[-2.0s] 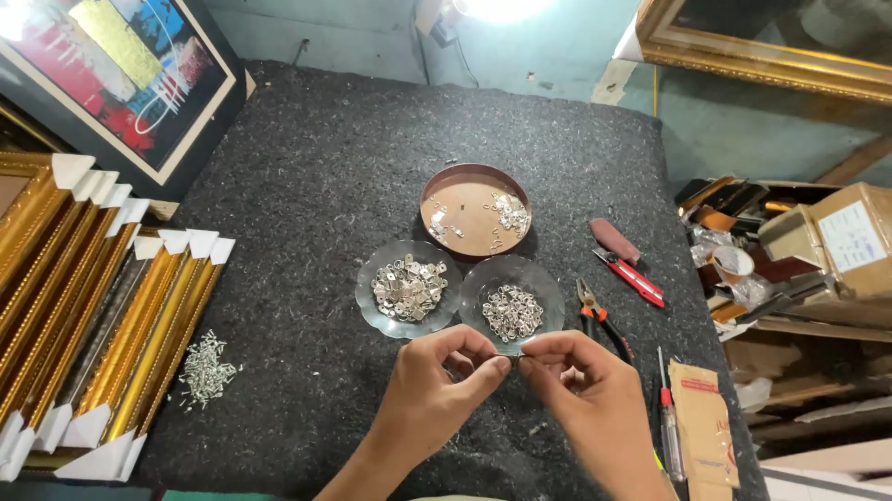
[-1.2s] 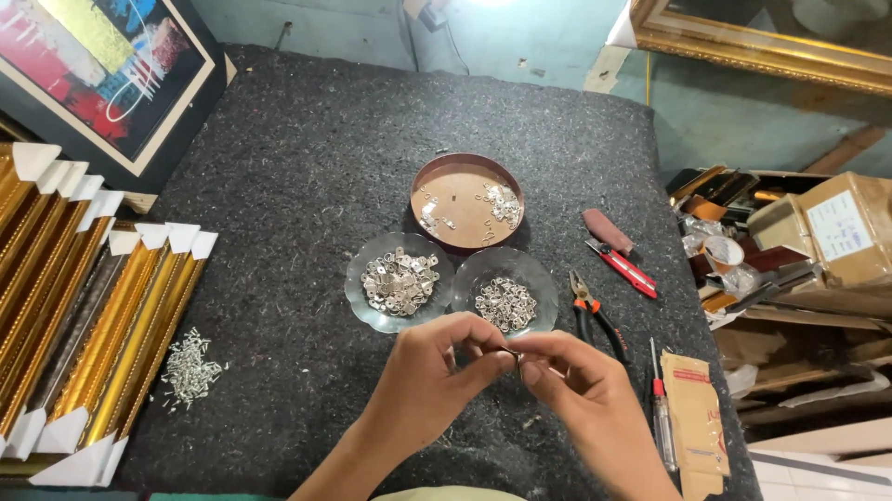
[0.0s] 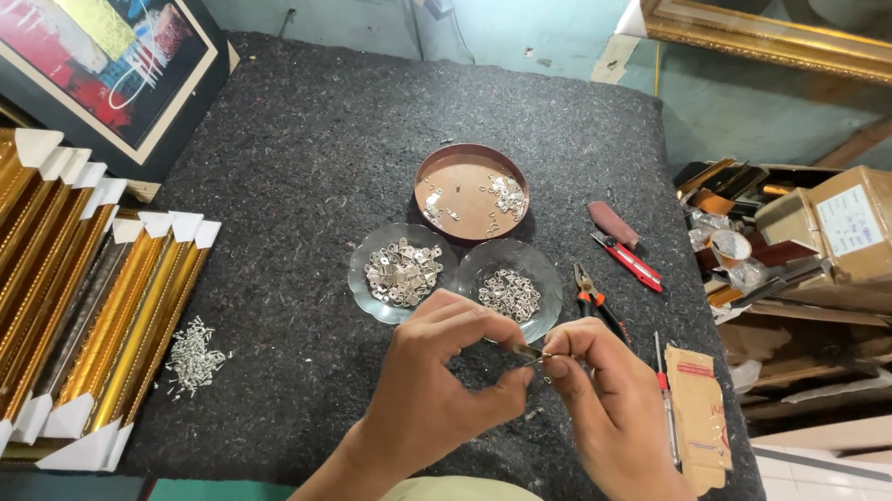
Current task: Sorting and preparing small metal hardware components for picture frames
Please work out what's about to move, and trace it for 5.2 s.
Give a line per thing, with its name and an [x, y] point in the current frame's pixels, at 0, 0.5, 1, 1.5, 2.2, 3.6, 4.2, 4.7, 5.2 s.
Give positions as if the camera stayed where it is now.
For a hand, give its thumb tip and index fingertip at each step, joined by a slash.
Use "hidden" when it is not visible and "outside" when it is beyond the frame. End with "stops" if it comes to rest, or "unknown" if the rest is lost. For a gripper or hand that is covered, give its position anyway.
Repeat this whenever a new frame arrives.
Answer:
small metal ring hanger: [534, 354] [513, 351] [518, 347] [509, 350] [532, 350] [546, 338] [549, 344] [541, 338] [538, 329]
left hand: [524, 371]/[518, 351] [503, 357]/[500, 360] [509, 345]/[513, 348] [510, 338]/[501, 365] [521, 343]/[524, 347] [538, 334]/[537, 303] [543, 351]/[550, 347] [534, 355]/[536, 343] [536, 339]/[533, 342]
right hand: [558, 353]/[549, 370] [528, 359]/[529, 352] [531, 357]/[528, 359] [518, 361]/[520, 359] [544, 359]/[548, 365] [574, 339]/[551, 338] [554, 333]/[550, 359] [550, 330]/[533, 350] [549, 335]/[543, 342]

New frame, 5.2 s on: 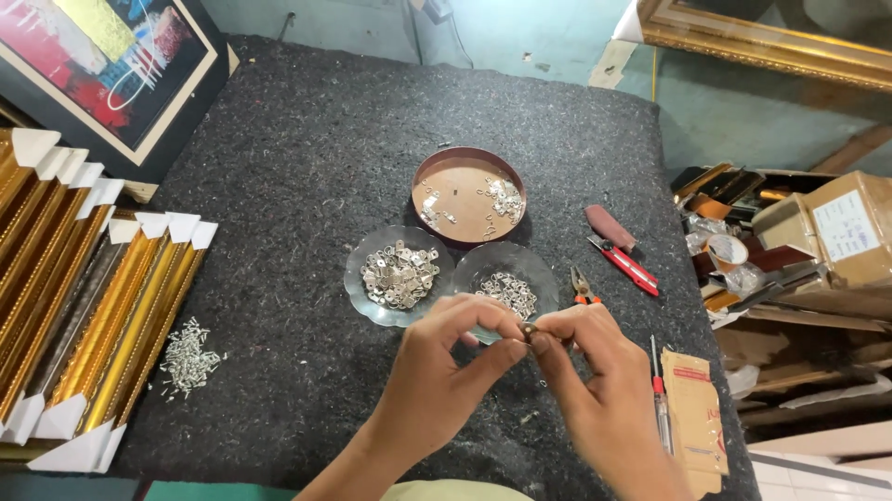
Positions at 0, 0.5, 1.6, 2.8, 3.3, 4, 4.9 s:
pliers with orange and black handles: [584, 292] [584, 292] [584, 292] [599, 302] [632, 314] [532, 453] [504, 453]
small metal ring hanger: [528, 331] [527, 329] [530, 332] [506, 344] [511, 342] [494, 377] [464, 370]
left hand: [525, 341]/[523, 343] [521, 335]/[520, 334] [524, 339]/[523, 356] [505, 349]/[503, 348] [501, 353]/[505, 346] [476, 367]/[482, 371] [459, 365]/[464, 367]
right hand: [539, 338]/[534, 344] [538, 340]/[528, 339] [544, 342]/[542, 364] [590, 341]/[600, 322] [643, 324]/[629, 346] [549, 465]/[495, 485] [504, 464]/outside

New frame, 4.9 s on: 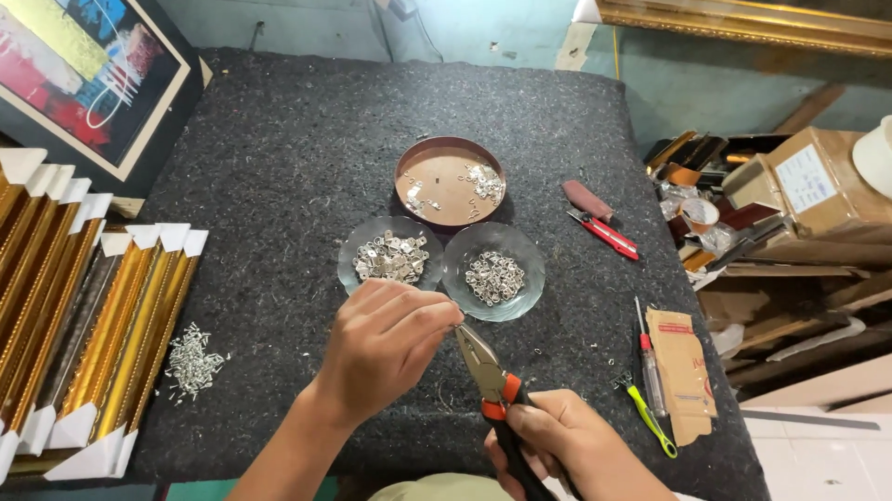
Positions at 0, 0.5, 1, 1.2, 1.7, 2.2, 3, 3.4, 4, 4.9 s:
pliers with orange and black handles: [503, 399] [546, 353] [586, 269] [577, 249] [572, 243] stops
small metal ring hanger: [459, 321] [428, 309] [460, 301] [451, 308] [422, 280] [413, 218] hidden hidden hidden hidden
left hand: [453, 318]/[459, 320] [427, 317]/[428, 318] [457, 309]/[459, 319] [446, 313]/[452, 324] [416, 282]/[421, 291] [416, 223]/[402, 225] [329, 205]/[313, 180] [326, 205]/[313, 186] stops
right hand: [505, 408]/[538, 460] [556, 355]/[544, 393] [592, 287]/[594, 283] [579, 269]/[585, 255] [572, 268]/[579, 253] [570, 263]/[575, 252] stops

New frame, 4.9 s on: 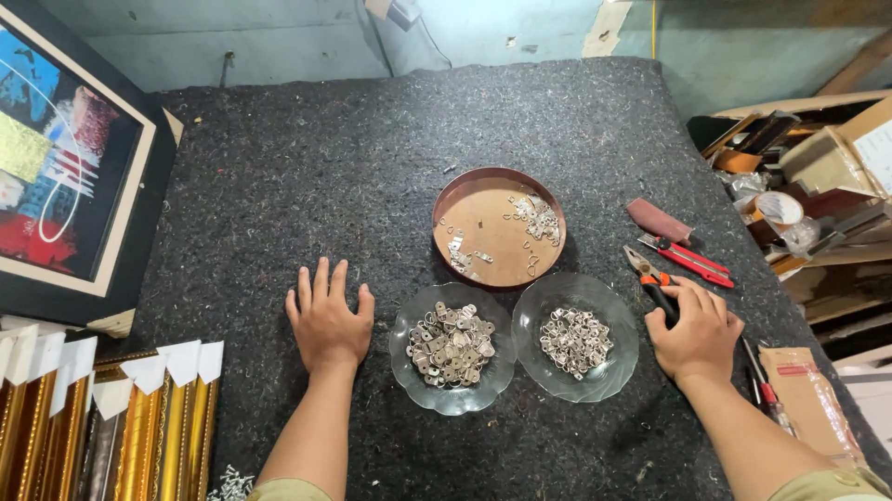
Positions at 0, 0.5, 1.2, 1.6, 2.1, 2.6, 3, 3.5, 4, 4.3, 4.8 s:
left hand: [364, 288]/[343, 263] [363, 289]/[343, 263] [363, 287]/[343, 262] [362, 287]/[343, 262] [363, 287]/[342, 262] [362, 287]/[342, 262] [363, 287]/[344, 261] [345, 295]/[339, 271] [373, 360]/[336, 342] [387, 383]/[338, 371] [387, 380]/[342, 369]
right hand: [659, 312]/[662, 295] [659, 312]/[663, 295] [660, 312]/[663, 295] [659, 312]/[663, 294] [660, 312]/[662, 297] [660, 312]/[662, 294] [660, 312]/[664, 294] [662, 313]/[669, 294] [670, 319]/[674, 299] [675, 325]/[674, 297] [667, 293]/[660, 271]

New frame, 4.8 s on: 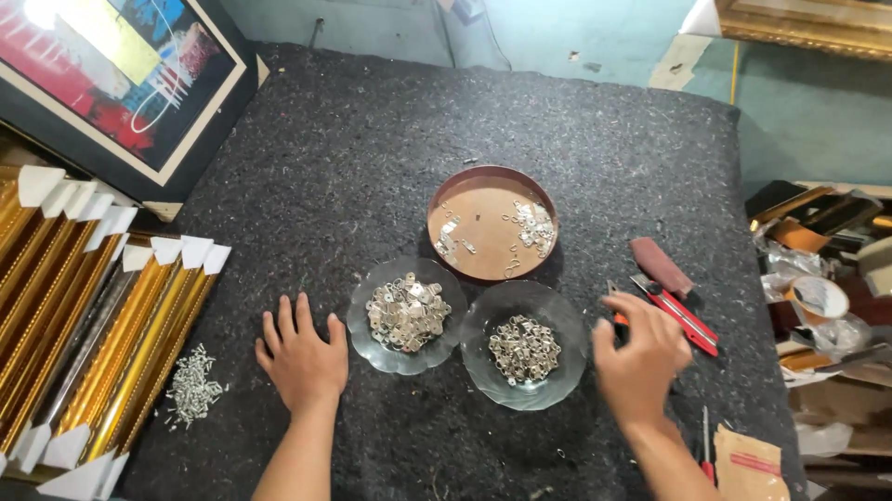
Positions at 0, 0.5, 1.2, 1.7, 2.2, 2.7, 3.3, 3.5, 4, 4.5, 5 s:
small metal ring hanger: hidden hidden hidden hidden [500, 253] [494, 289] [481, 364] [488, 417] [459, 473] [447, 449] [451, 405]
left hand: [332, 317]/[302, 297] [334, 310]/[303, 290] [333, 313]/[304, 291] [334, 314]/[305, 292] [334, 312]/[303, 290] [332, 312]/[299, 289] [331, 313]/[297, 296] [315, 329]/[307, 311] [443, 492]/[458, 481] [442, 467]/[442, 467] [443, 404]/[430, 411]
right hand: [607, 324]/[606, 301] [447, 232]/[460, 234] [529, 175]/[516, 167] [509, 244]/[506, 239] [508, 257]/[505, 249] [503, 240]/[504, 242] [483, 373]/[492, 378] [493, 419]/[496, 420] [463, 479]/[468, 480] [454, 441]/[456, 456] [476, 425]/[489, 407]

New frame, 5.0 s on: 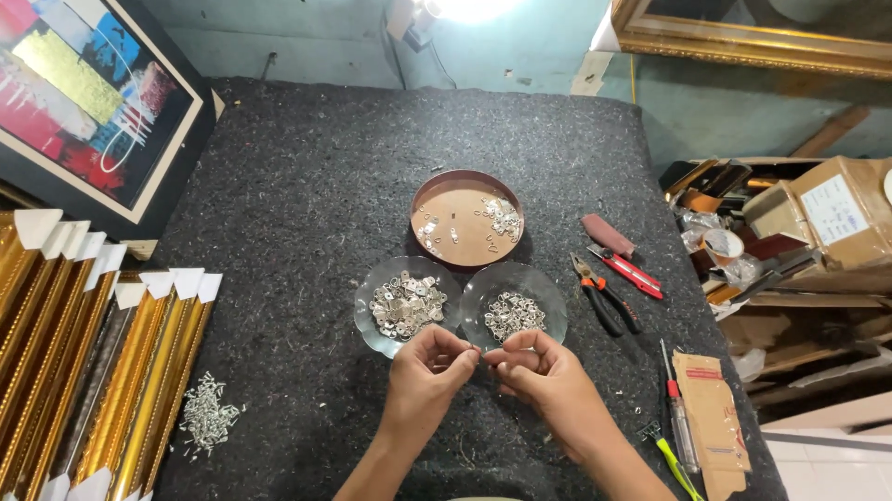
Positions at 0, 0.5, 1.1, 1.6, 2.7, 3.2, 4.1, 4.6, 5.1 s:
small metal ring hanger: [481, 354] [487, 352] [500, 343] [486, 347] [482, 353] stops
left hand: [476, 351]/[467, 359] [479, 350]/[479, 355] [478, 353]/[482, 353] [477, 348]/[482, 343] [478, 354]/[468, 376] [478, 364]/[475, 361] [491, 383]/[480, 356] [486, 373]/[478, 366] [475, 359]/[481, 370]
right hand: [503, 367]/[509, 351] [510, 369]/[498, 350] [503, 347]/[507, 359] [497, 361]/[493, 352] [494, 364]/[501, 347] [485, 368]/[469, 353] [496, 364]/[490, 367] [497, 363]/[495, 368] [492, 365]/[491, 360]

